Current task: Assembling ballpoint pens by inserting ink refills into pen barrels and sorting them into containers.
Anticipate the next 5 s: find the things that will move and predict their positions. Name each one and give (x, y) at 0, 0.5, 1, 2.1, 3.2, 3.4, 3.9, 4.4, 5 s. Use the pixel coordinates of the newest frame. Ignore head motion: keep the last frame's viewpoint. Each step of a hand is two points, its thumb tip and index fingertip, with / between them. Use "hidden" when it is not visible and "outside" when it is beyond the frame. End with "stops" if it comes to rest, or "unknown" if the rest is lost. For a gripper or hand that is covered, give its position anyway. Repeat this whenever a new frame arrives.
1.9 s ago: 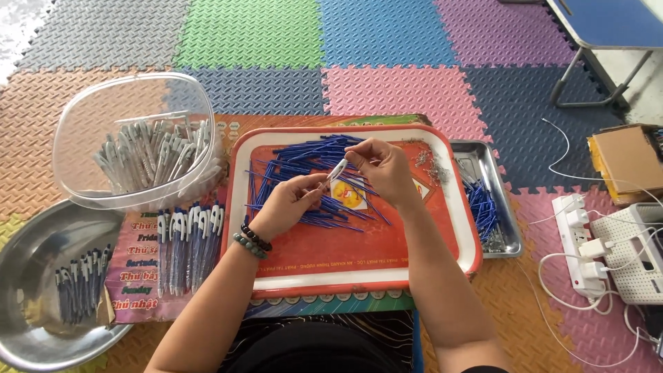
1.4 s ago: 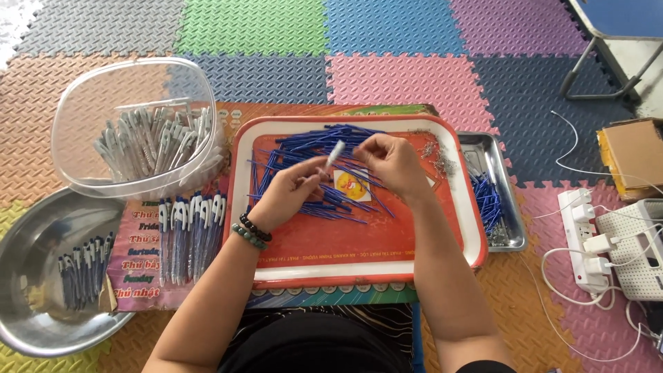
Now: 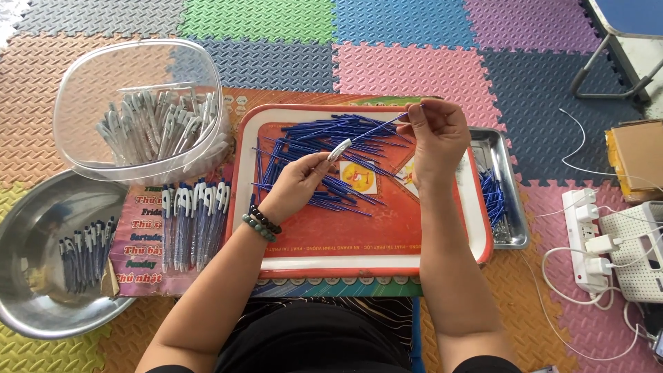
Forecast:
clear pen barrel with white clip: (334, 156) (335, 159) (300, 144) (334, 162) stops
thin blue ink refill: (381, 125) (355, 141) hidden hidden hidden hidden hidden hidden hidden
blue pen plunger: hidden hidden hidden (362, 131) (366, 139) (360, 142) (358, 138) (353, 146) hidden
left hand: (327, 163)/(336, 157) (329, 165)/(337, 158) (297, 144)/(310, 133) (325, 170)/(334, 155) stops
right hand: (414, 106)/(426, 105) (373, 122)/(380, 120) (330, 183)/(329, 180) (367, 125)/(375, 118) (366, 128)/(381, 131) (369, 125)/(378, 129) (369, 130)/(369, 126) (357, 143)/(354, 141) (352, 142)/(353, 151)

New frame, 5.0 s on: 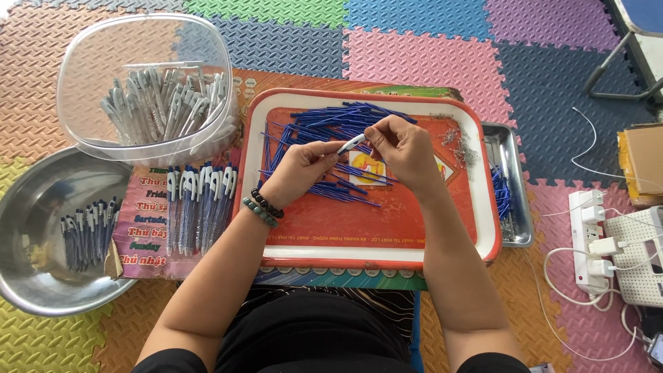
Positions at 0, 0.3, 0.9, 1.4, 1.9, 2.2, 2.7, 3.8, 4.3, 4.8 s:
clear pen barrel with white clip: (346, 147) (346, 149) (347, 149) (318, 130) hidden hidden hidden hidden hidden hidden
clear pen barrel with white clip: hidden hidden hidden hidden hidden hidden hidden (358, 149) (337, 134) (354, 149)
left hand: (336, 156)/(346, 140) (336, 157)/(346, 142) (335, 158)/(346, 143) (308, 141)/(312, 124) (202, 197)/(200, 179) (177, 156)/(171, 145) (182, 127)/(184, 112) (347, 166)/(356, 148) (332, 150)/(335, 133) (342, 171)/(350, 156)
right hand: (367, 129)/(367, 139) (366, 127)/(367, 145) (368, 127)/(369, 141) (424, 135)/(424, 133) (416, 159)/(415, 154) (418, 157)/(417, 154) (417, 136)/(413, 127) (380, 124)/(385, 121) (374, 173)/(375, 171) (407, 104)/(438, 78)

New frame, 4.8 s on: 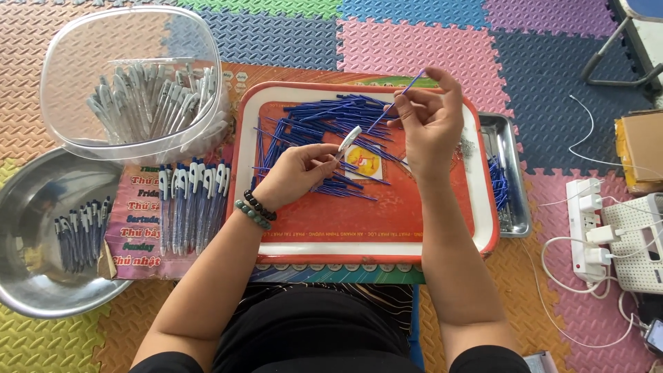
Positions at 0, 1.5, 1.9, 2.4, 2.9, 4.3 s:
clear pen barrel with white clip: (345, 145) (317, 128) (338, 135) (346, 144) stops
left hand: (333, 168)/(341, 152) (316, 137)/(317, 118) (328, 153)/(332, 136) (332, 164)/(339, 145) (331, 162)/(339, 144) (328, 158)/(337, 144)
right hand: (397, 99)/(427, 71) (347, 183)/(347, 180) (379, 110)/(387, 88) (379, 107)/(387, 97) (380, 110)/(381, 107) (365, 121)/(366, 135)

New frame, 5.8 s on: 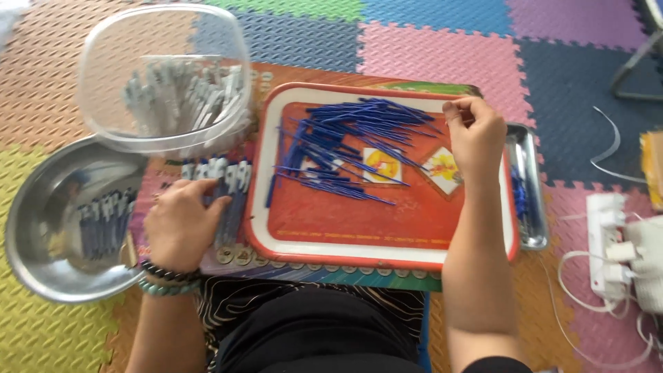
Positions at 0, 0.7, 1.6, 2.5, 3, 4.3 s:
clear pen barrel with white clip: hidden hidden hidden (369, 128) (369, 144) (349, 132)
left hand: (225, 202)/(215, 189) (135, 85)/(136, 78) (165, 103)/(144, 90) (357, 148)/(361, 130) (355, 162)/(365, 142) (339, 152)/(346, 133)
right hand: (444, 104)/(448, 111) (456, 139)/(462, 139) (453, 120)/(453, 121) (433, 108)/(437, 108) (398, 112)/(400, 112) (409, 102)/(427, 84)

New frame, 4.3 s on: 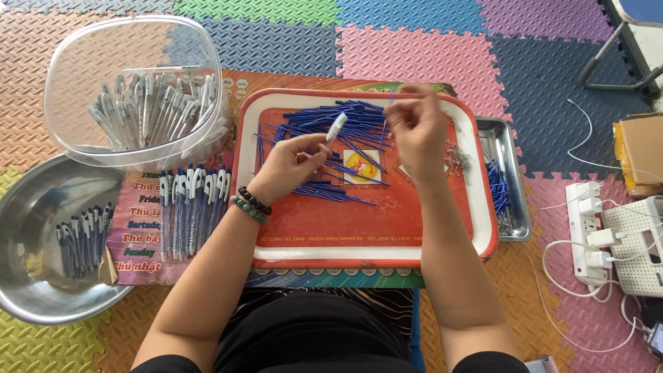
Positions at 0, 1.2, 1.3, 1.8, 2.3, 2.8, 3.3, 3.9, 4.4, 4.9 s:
clear pen barrel with white clip: (331, 136) (306, 121) (308, 123) (323, 135) (335, 141) (339, 143) (340, 141) (342, 140) (338, 136) (262, 111)
left hand: (323, 156)/(329, 137) (306, 137)/(305, 115) (308, 138)/(308, 117) (315, 152)/(321, 132) (320, 159)/(331, 140) (323, 162)/(335, 141) (325, 161)/(334, 142) (324, 161)/(331, 144) (325, 154)/(331, 137) (254, 140)/(251, 117)
right hand: (388, 104)/(403, 86) (329, 153)/(324, 151) (328, 153)/(325, 152) (363, 129)/(361, 108) (364, 126)/(355, 122) (377, 111)/(375, 101) (366, 119)/(366, 113) (365, 124)/(363, 128) (397, 102)/(394, 100) (401, 150)/(405, 151)

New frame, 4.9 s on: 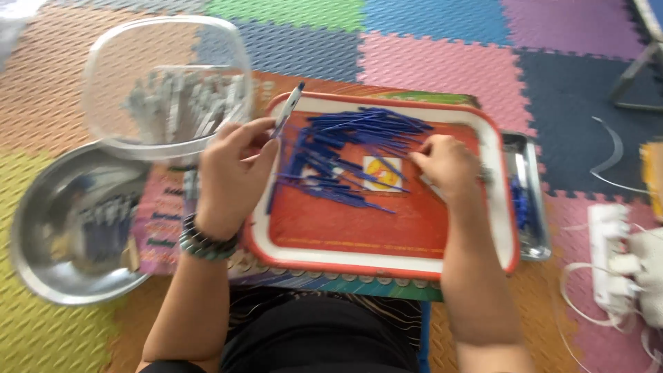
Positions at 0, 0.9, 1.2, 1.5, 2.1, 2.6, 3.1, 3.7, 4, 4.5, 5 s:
clear pen barrel with white clip: hidden hidden hidden hidden (347, 153) (351, 172) (343, 165) (345, 174) (348, 176) (341, 161) (331, 151)
thin blue ink refill: hidden hidden hidden hidden hidden hidden hidden (402, 117) (399, 118) (344, 155) (331, 153)
left hand: (275, 142)/(273, 120) (190, 106)/(195, 99) (214, 116)/(201, 109) (209, 136)/(207, 120) (353, 145)/(354, 128) (354, 167)/(359, 150) (345, 157)/(349, 142) (351, 168)/(359, 156) (353, 170)/(359, 159) (343, 153)/(348, 138) (331, 143)/(333, 128)
right hand: (419, 157)/(422, 158) (422, 150)/(422, 143) (421, 147)/(419, 139) (408, 152)/(406, 143) (403, 125)/(412, 116) (379, 133)/(386, 127) (375, 149)/(378, 147) (401, 117)/(429, 86) (401, 116)/(429, 86) (370, 127)/(359, 122) (357, 158)/(347, 145)

